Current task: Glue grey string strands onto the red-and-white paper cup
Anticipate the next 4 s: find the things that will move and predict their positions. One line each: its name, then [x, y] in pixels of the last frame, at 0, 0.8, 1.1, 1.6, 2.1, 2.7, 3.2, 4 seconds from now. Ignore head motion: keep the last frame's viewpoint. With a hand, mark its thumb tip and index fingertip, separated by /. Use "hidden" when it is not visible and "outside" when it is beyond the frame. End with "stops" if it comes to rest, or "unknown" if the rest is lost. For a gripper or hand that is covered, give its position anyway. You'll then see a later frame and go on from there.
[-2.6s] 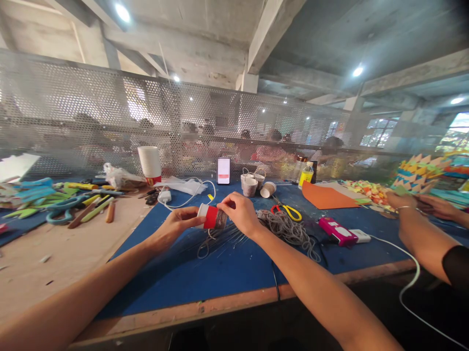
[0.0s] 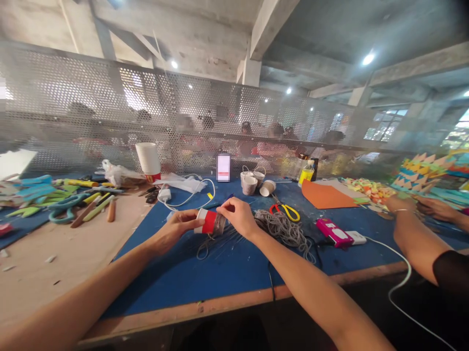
red-and-white paper cup: [210, 222] [210, 224] [210, 219] [205, 209] [202, 210] [201, 206] [196, 202] [196, 202]
blue hot glue gun: hidden [228, 200] [228, 200] [228, 200] [228, 200] [228, 200] [228, 200] [236, 189]
grey string strand: [207, 242] [208, 243] [209, 240] [209, 235] [208, 235] [213, 228] [214, 228] [210, 233]
left hand: [207, 220]/[211, 220] [207, 222]/[212, 220] [206, 219]/[210, 218] [201, 211]/[204, 209] [200, 209]/[202, 210] [199, 207]/[202, 207] [194, 205]/[196, 203] [194, 205]/[195, 204]
right hand: [217, 208]/[221, 212] [217, 209]/[221, 212] [224, 198]/[222, 207] [212, 211]/[216, 201] [218, 209]/[216, 201] [226, 202]/[220, 202] [231, 196]/[229, 197] [239, 196]/[241, 190]

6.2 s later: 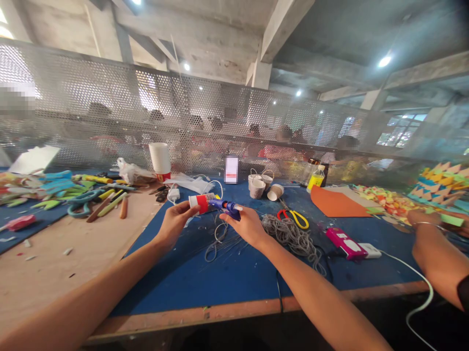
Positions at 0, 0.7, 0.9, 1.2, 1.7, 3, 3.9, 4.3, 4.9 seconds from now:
blue hot glue gun: [229, 208] [228, 207] [228, 207] [228, 208] [227, 208] [228, 209] [241, 206] stops
right hand: [220, 215]/[226, 216] [220, 215]/[226, 216] [220, 216]/[226, 217] [220, 216]/[226, 217] [220, 217]/[225, 216] [220, 217]/[225, 217] [246, 213]/[248, 204] [220, 215]/[223, 212] [218, 220]/[220, 217]

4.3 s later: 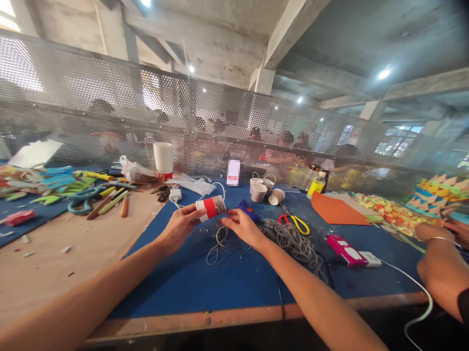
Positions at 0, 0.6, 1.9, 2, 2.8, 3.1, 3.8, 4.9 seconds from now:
red-and-white paper cup: [210, 208] [212, 210] [218, 225] [218, 224] [219, 226] [219, 226] [220, 227] [219, 231]
grey string strand: [219, 239] [218, 242] [217, 248] [217, 248] [217, 249] stops
left hand: [208, 209]/[211, 206] [211, 212]/[213, 207] [218, 223]/[222, 221] [218, 223]/[223, 221] [219, 226]/[223, 223] [219, 226]/[223, 224] [218, 228]/[222, 225] [218, 229]/[223, 228]

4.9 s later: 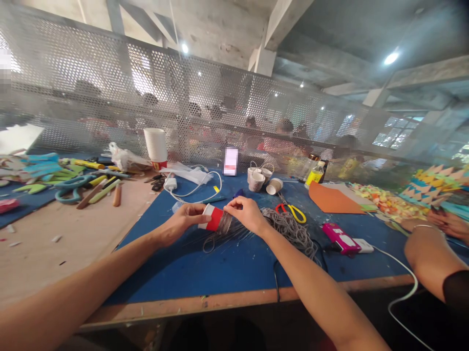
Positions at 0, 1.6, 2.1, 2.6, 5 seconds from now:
red-and-white paper cup: [215, 219] [203, 210] [200, 208] [197, 207] [185, 199]
grey string strand: [213, 240] [217, 234] [222, 231] [224, 229] [220, 231]
left hand: [213, 218]/[219, 216] [199, 205]/[208, 201] unknown
right hand: [224, 208]/[226, 211] [220, 216]/[223, 208] [236, 208]/[235, 212] [243, 203]/[243, 204] [232, 218]/[232, 217]

